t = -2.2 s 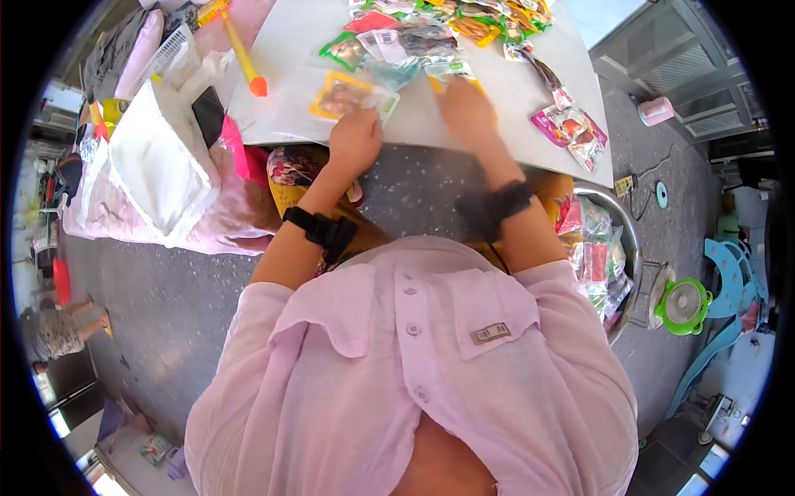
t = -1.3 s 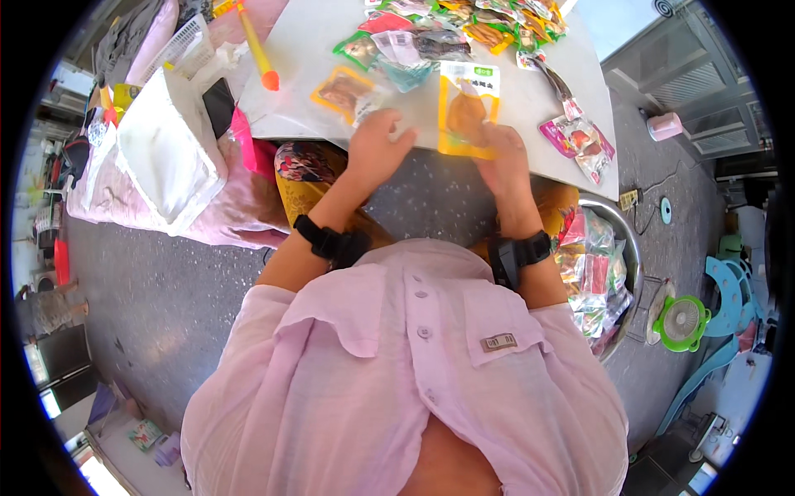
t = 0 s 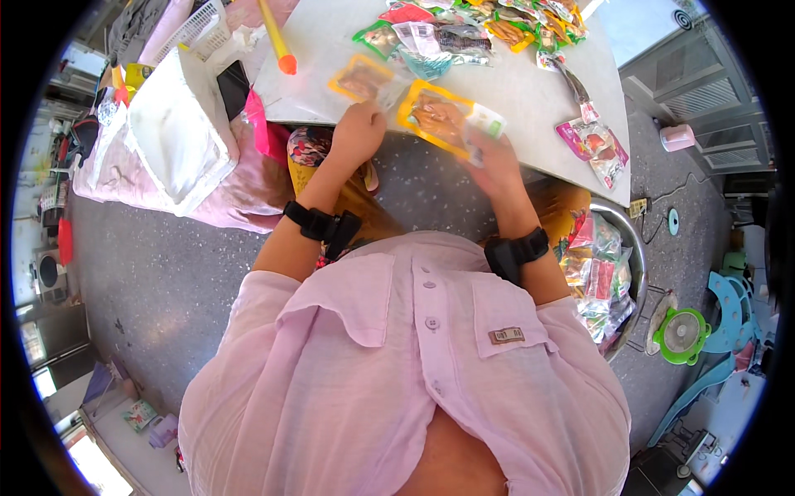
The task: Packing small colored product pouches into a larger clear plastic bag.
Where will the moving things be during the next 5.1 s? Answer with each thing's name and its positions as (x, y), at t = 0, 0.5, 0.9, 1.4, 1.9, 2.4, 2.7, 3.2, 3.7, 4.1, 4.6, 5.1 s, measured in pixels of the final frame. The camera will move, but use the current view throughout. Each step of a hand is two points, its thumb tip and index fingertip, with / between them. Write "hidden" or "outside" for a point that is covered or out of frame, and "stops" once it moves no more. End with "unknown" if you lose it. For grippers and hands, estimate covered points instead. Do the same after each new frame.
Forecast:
clear plastic zip bag: (365, 87) (369, 88) (373, 89) (370, 90) (368, 93) (368, 97) (364, 99) (359, 92) (359, 96) (360, 100) (360, 102) (368, 88)
yellow snack pouch: (368, 82) (370, 84) (373, 88) (370, 89) (368, 92) (368, 95) (363, 96) (356, 89) (349, 93) (350, 96) hidden hidden
yellow snack pouch: (451, 122) (448, 113) (446, 116) (439, 112) (431, 120) (434, 113) (427, 112) (421, 100) (402, 114) (380, 103) (363, 105) (364, 88)
left hand: (380, 117)/(374, 115) (394, 112)/(389, 113) (393, 123)/(389, 123) (397, 124)/(392, 124) (399, 132)/(395, 133) (398, 138)/(392, 138) (397, 139)/(394, 135) (371, 107)/(370, 106) (383, 124)/(382, 119) (405, 129)/(404, 124) (402, 134)/(401, 130) (412, 113)/(410, 109)
right hand: (474, 130)/(470, 120) (470, 119)/(468, 112) (467, 123)/(463, 114) (468, 119)/(469, 110) (458, 128)/(459, 121) (458, 127)/(456, 116) (455, 120)/(450, 113) (446, 109)/(440, 97) (424, 135)/(417, 124) (408, 126)/(398, 117) (398, 123)/(392, 125) (412, 95)/(409, 98)

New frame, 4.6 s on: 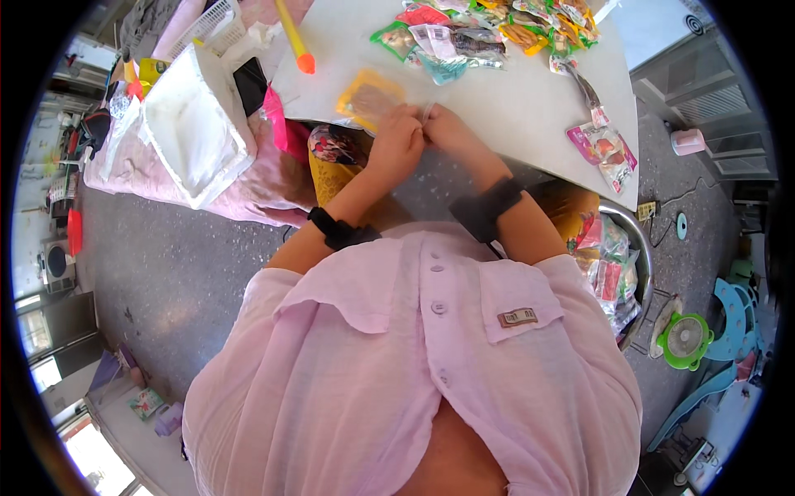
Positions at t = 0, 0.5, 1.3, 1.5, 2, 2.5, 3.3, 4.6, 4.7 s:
clear plastic zip bag: (378, 103) (385, 88) (381, 87) (384, 85) (381, 89) (381, 89) (377, 87) (373, 96) (372, 97)
yellow snack pouch: (380, 105) (381, 88) (379, 88) (384, 87) (381, 86) (381, 86) (381, 84) (374, 95) (374, 96)
yellow snack pouch: (523, 37) (523, 37) (515, 34) (520, 36) (513, 89) (478, 160) (489, 133) (454, 132) (453, 132)
left hand: (418, 134)/(417, 130) (428, 114)/(426, 110) (414, 135)/(411, 127) (418, 134)/(416, 125) (461, 125)/(452, 87) (459, 171)/(467, 159) (423, 99)/(412, 79) (400, 126)/(397, 121) (399, 125)/(397, 121)
right hand: (414, 124)/(408, 125) (428, 96)/(425, 99) (526, 53)/(526, 50) (528, 53)/(528, 52) (540, 105)/(534, 96) (517, 145)/(511, 141) (512, 141)/(508, 134) (475, 137)/(477, 130) (476, 137)/(479, 129)

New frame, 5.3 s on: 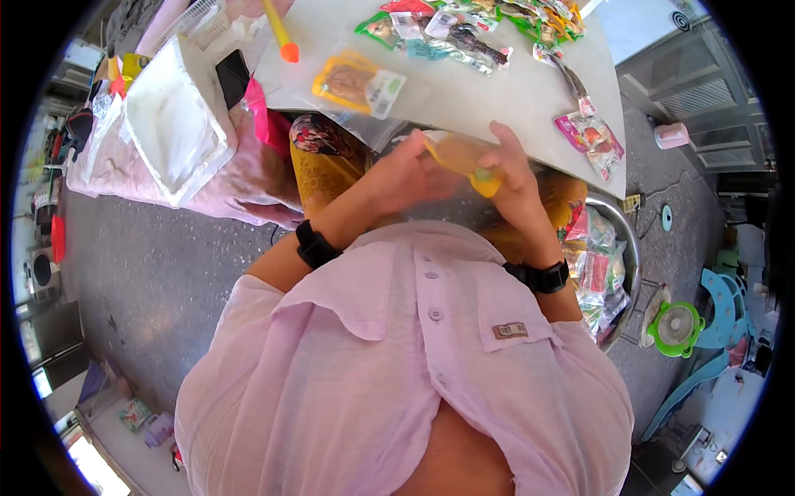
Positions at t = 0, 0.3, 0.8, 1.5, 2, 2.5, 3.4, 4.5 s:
clear plastic zip bag: (356, 94) (356, 94) (357, 91) (358, 91) (360, 87) (360, 86) (365, 88) (380, 94)
yellow snack pouch: (462, 159) (458, 144) (473, 143) (443, 136) (438, 131) (433, 112) (379, 86) (377, 80)
left hand: (428, 137)/(453, 145) (429, 143)/(436, 121) (408, 132)/(401, 107) (392, 120)/(388, 119) (390, 116)/(387, 117) (390, 121)/(388, 122) (405, 130)/(403, 127) (368, 110)/(377, 99)
right hand: (486, 172)/(485, 158) (504, 162)/(507, 141) (494, 152)/(486, 142) (459, 138)/(450, 131) (452, 126)/(446, 123) (455, 116)/(445, 108) (411, 110)/(402, 110) (437, 110)/(430, 83)

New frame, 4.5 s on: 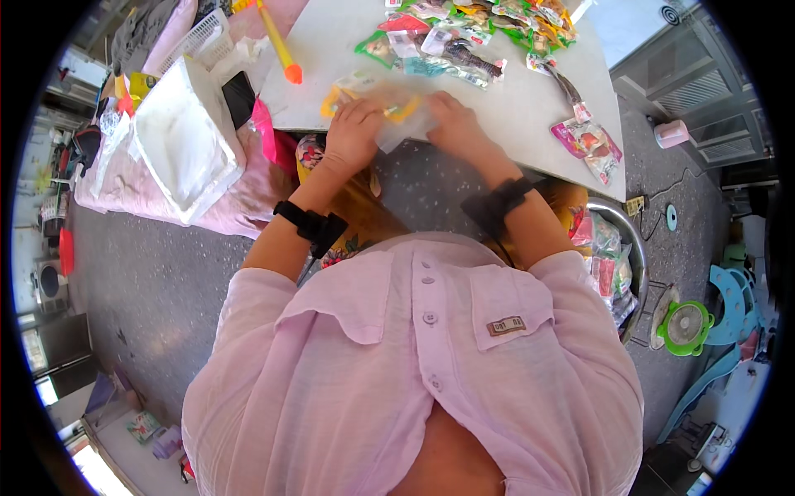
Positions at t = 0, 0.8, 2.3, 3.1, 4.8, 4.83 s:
clear plastic zip bag: (383, 112) (471, 115) (494, 141) (597, 221) hidden hidden
yellow snack pouch: (379, 98) (482, 133) (476, 144) (588, 218) hidden hidden
left hand: (371, 128)/(379, 117) (432, 108)/(445, 94) (445, 117)/(433, 119) (447, 160)/(447, 161) (213, 158)/(203, 150) (205, 161)/(194, 152)
right hand: (438, 125)/(430, 99) (523, 78)/(518, 77) (552, 160)/(548, 153) (607, 241)/(607, 230) (563, 202)/(565, 198) (564, 203)/(566, 198)

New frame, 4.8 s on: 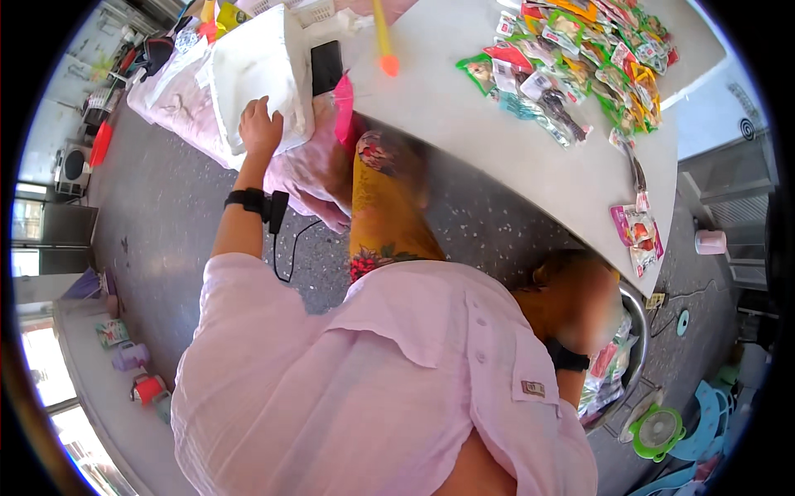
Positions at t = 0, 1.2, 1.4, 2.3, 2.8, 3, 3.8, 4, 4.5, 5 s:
clear plastic zip bag: hidden (436, 122) (450, 128) (444, 123) (443, 120) (450, 124) (461, 129) (454, 128) (457, 119) (486, 145)
clear pouch with dark snack: (555, 107) (555, 107) (555, 107) (549, 112) (577, 138) (559, 174) (486, 144) (479, 145) (469, 117) (485, 133)
left hand: (273, 113)/(265, 100) (463, 156)/(451, 157) (475, 163)/(460, 162) (475, 151)/(474, 144) (475, 152)/(478, 138) (485, 157)/(487, 143) (491, 164)/(497, 150) (489, 164)/(496, 151) (499, 161)/(504, 147) (502, 72)/(499, 65)
right hand: (596, 277)/(598, 274) (483, 156)/(480, 154) (481, 148)/(474, 153) (572, 140)/(585, 134) (597, 166)/(599, 167) (587, 206)/(590, 205) (518, 158)/(518, 156) (515, 176)/(517, 173) (525, 151)/(524, 148) (529, 167)/(532, 161)

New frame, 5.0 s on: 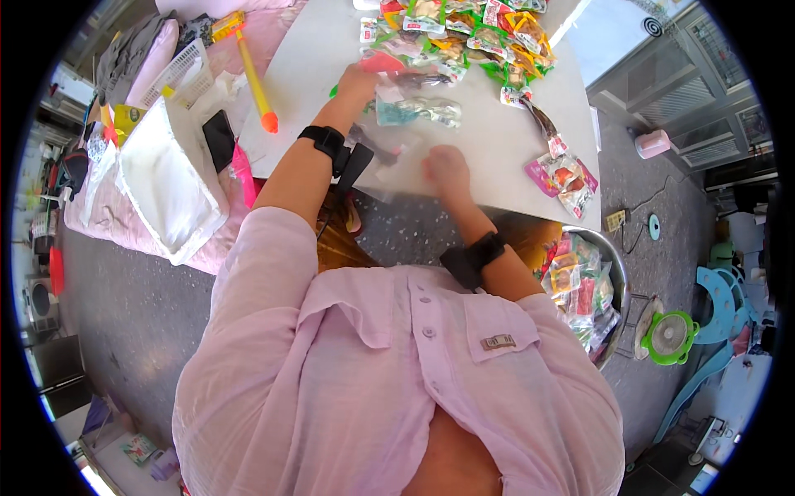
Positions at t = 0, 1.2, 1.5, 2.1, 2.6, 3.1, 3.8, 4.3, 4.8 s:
clear plastic zip bag: (385, 155) (347, 129) (347, 129) (356, 138) (354, 140) (354, 150) (352, 148) stops
clear pouch with dark snack: (379, 145) (347, 128) (347, 128) (357, 133) stops
clear pouch with dark snack: (419, 81) (458, 88) (467, 94) (480, 167) (452, 193) (383, 180) (350, 167) (353, 154) (340, 158)
left hand: (378, 79)/(374, 72) (446, 105)/(437, 88) (464, 106)/(455, 92) (412, 193)/(403, 175) (391, 172)/(388, 170) (399, 176)/(396, 175) (398, 189)/(395, 185) (392, 183)/(385, 160) (389, 192)/(373, 160)
right hand: (430, 161)/(432, 154) (472, 148)/(479, 142) (474, 153)/(476, 147) (504, 184)/(501, 177) (481, 201)/(475, 192) (416, 165)/(409, 158) (397, 172)/(388, 168) (435, 153)/(430, 154) (543, 132)/(548, 127)

